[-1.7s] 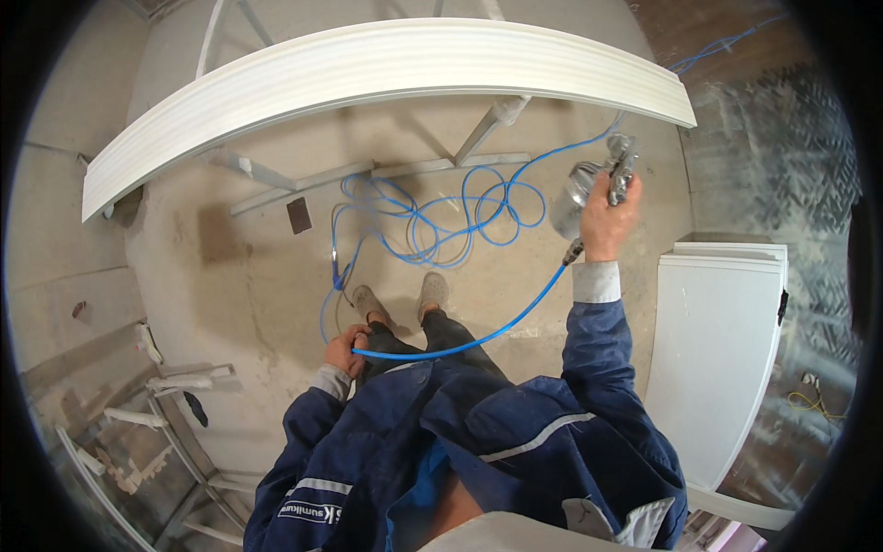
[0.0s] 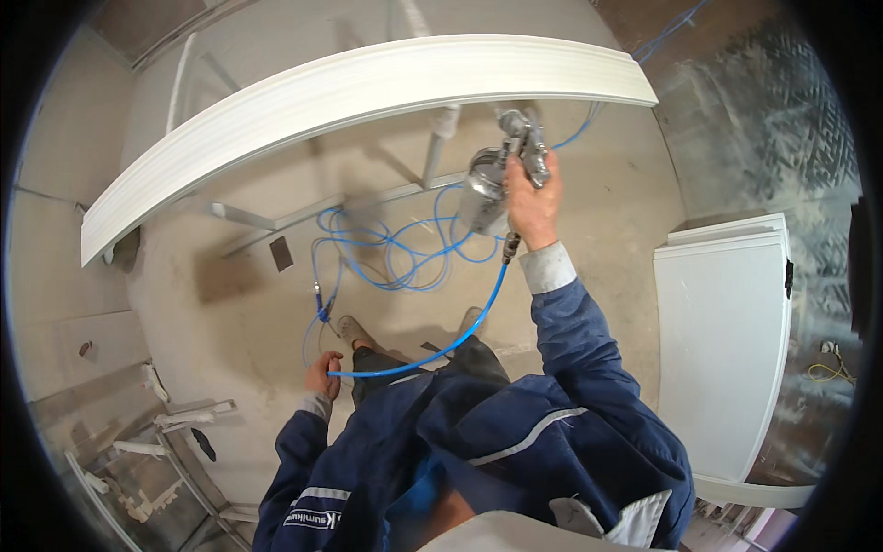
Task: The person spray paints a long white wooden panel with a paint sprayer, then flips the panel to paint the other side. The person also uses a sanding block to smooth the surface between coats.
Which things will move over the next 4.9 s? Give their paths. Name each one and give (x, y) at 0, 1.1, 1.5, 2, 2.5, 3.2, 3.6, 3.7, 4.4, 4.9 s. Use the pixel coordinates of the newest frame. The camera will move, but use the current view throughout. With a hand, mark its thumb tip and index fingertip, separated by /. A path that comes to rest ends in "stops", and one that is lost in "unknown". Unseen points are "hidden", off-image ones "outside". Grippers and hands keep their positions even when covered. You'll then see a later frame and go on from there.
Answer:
metal paint spray gun with cup: (508, 163) (686, 121) (649, 102) (621, 93) (669, 110) (671, 130) (636, 125) (627, 126) (654, 135) (692, 152)
blue air hose: (439, 355) (623, 250) (610, 269) (612, 265) (613, 261) (614, 285) (586, 310) (579, 315) (594, 307) (611, 280)
left hand: (332, 361)/(336, 359) (545, 242)/(542, 238) (525, 265)/(523, 261) unknown
right hand: (501, 159)/(510, 150) (692, 105)/(692, 106) (653, 92)/(651, 91) (626, 88)/(623, 86) (674, 104)/(674, 105) (678, 125)/(678, 125) (641, 124)/(639, 119) (631, 124)/(629, 119) (661, 128)/(661, 129) (698, 146)/(701, 146)

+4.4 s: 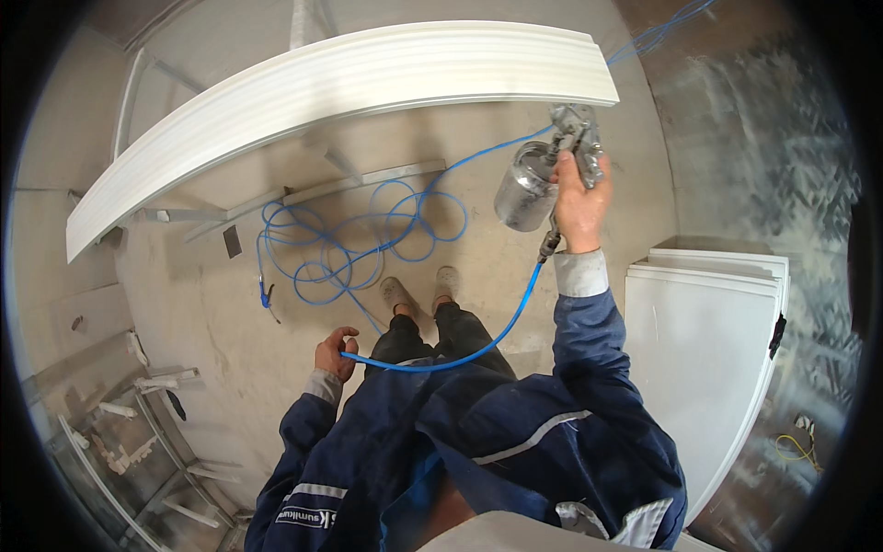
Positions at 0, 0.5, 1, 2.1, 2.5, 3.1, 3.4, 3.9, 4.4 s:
metal paint spray gun with cup: (552, 163) (639, 186) (596, 184) (608, 184) (663, 190) (496, 113) (276, 120) (219, 105) (601, 73)
blue air hose: (462, 362) (492, 335) (484, 362) (487, 349) (516, 329) (422, 337) (353, 345) (368, 305) (551, 264)
left hand: (351, 342)/(354, 335) (384, 328)/(385, 322) (378, 339)/(381, 331) (378, 338)/(380, 331) (401, 316)/(405, 308) (306, 306)/(311, 297) (252, 310)/(256, 303) (261, 301)/(263, 294) (403, 242)/(405, 231)
right hand: (564, 153)/(568, 153) (650, 177)/(657, 178) (604, 183)/(608, 178) (622, 180)/(626, 179) (677, 182)/(683, 181) (513, 91)/(518, 94) (279, 97)/(288, 99) (221, 79)/(228, 82) (616, 51)/(618, 57)

